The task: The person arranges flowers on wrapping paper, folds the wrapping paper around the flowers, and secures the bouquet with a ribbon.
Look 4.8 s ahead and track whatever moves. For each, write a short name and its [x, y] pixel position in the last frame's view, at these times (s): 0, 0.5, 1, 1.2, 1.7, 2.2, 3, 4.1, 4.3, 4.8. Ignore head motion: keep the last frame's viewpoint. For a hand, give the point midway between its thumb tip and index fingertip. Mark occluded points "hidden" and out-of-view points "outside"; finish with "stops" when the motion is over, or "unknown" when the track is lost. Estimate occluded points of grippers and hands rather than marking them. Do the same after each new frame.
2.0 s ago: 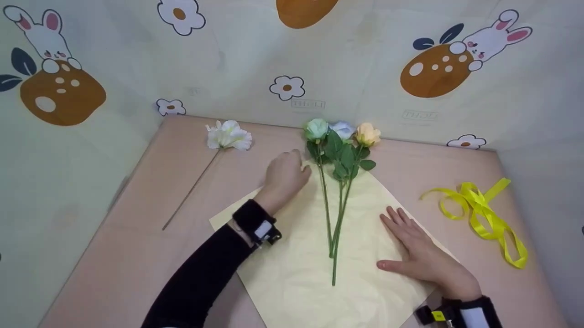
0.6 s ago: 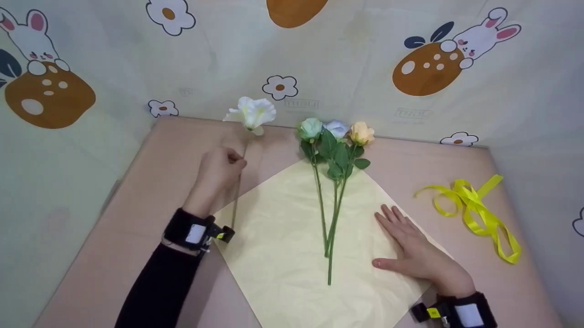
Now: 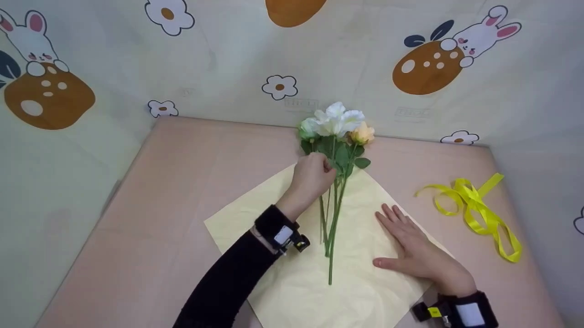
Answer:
white artificial flower: [335, 126] [332, 136] stops
left hand: [325, 175] [327, 180] [329, 179] [327, 177] [329, 179] [330, 179] [331, 179] [269, 287] [268, 294] [268, 294]

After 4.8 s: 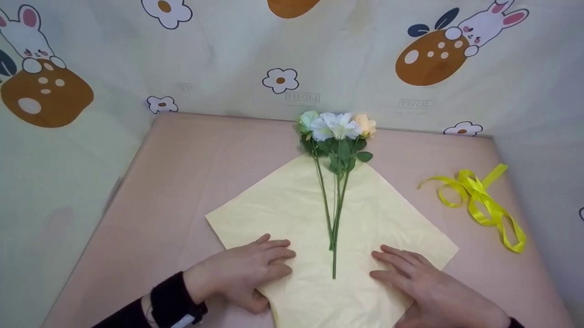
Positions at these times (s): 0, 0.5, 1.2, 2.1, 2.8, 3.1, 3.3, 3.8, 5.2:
cream and green wrapping paper: [332, 239] [332, 239] [334, 227] stops
left hand: [273, 288] [277, 288] [263, 267] [272, 254] [317, 274] [320, 276] [313, 276] [258, 271] [250, 270]
right hand: [382, 305] [383, 307] [388, 289] [386, 274] [345, 282] [343, 281] [348, 282] [396, 289] [384, 290]

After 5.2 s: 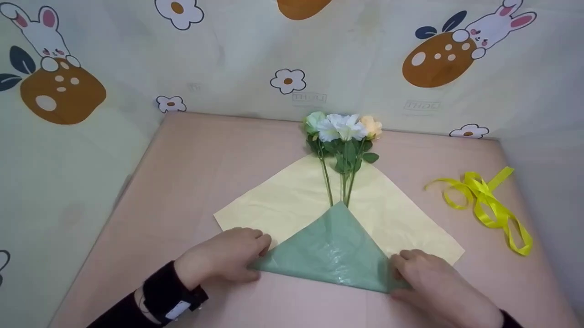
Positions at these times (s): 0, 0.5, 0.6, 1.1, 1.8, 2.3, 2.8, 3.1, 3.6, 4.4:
cream and green wrapping paper: [339, 227] [339, 226] [339, 227] [342, 227] [360, 223] [364, 220] [367, 220] stops
left hand: [256, 267] [262, 265] [263, 266] [269, 251] [319, 237] [342, 237] [367, 231] [372, 230] [371, 227] [325, 216]
right hand: [389, 290] [329, 278] [329, 278] [330, 278] [330, 278] [334, 284] [349, 292] [349, 300] [346, 291] [348, 292]

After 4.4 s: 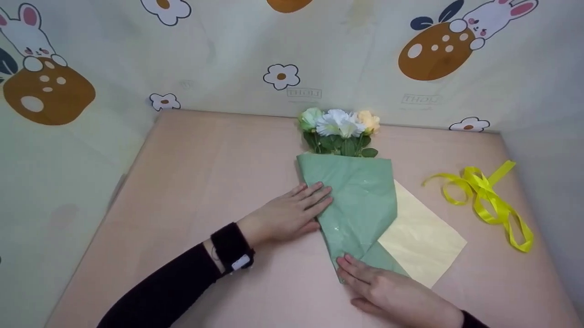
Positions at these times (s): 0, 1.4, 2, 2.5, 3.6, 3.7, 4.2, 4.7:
left hand: [320, 215] [321, 221] [316, 195] [321, 196] [315, 187] [314, 184] [341, 223] [342, 230]
right hand: [344, 291] [343, 281] [339, 283] [337, 286] [334, 288] [338, 283] [358, 272] [358, 274]

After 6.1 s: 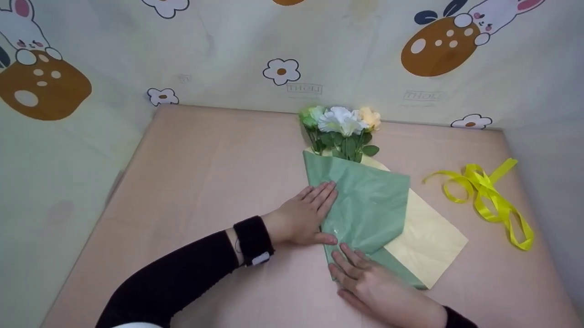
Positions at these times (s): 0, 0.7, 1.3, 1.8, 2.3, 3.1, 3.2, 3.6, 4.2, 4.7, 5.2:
cream and green wrapping paper: [370, 220] [370, 218] [371, 218] [370, 219] [371, 219] [370, 221] [370, 220] [375, 220] [377, 216] [361, 211] [346, 208]
left hand: [333, 217] [315, 176] [321, 205] [320, 208] [309, 172] [337, 234] [337, 234] [337, 234] [351, 249] [348, 245] [339, 248]
right hand: [333, 283] [332, 286] [332, 304] [331, 305] [331, 302] [415, 230] [427, 229] [438, 229] [423, 238] [384, 239] [358, 226]

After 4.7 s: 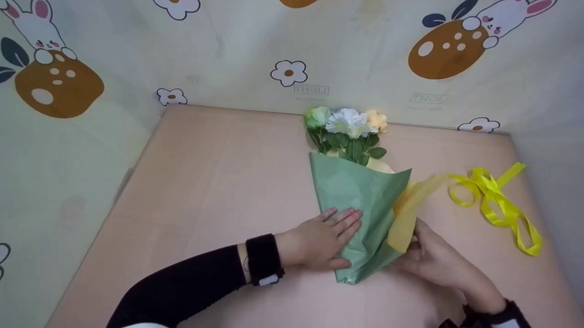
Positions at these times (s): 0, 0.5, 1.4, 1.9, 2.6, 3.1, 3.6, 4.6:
cream and green wrapping paper: [366, 212] [351, 209] [381, 220] [376, 217] [360, 211] [350, 209] [338, 213] [332, 215]
left hand: [353, 247] [343, 249] [372, 226] [375, 222] [373, 219] [345, 240] unknown
right hand: [389, 241] [363, 227] unknown

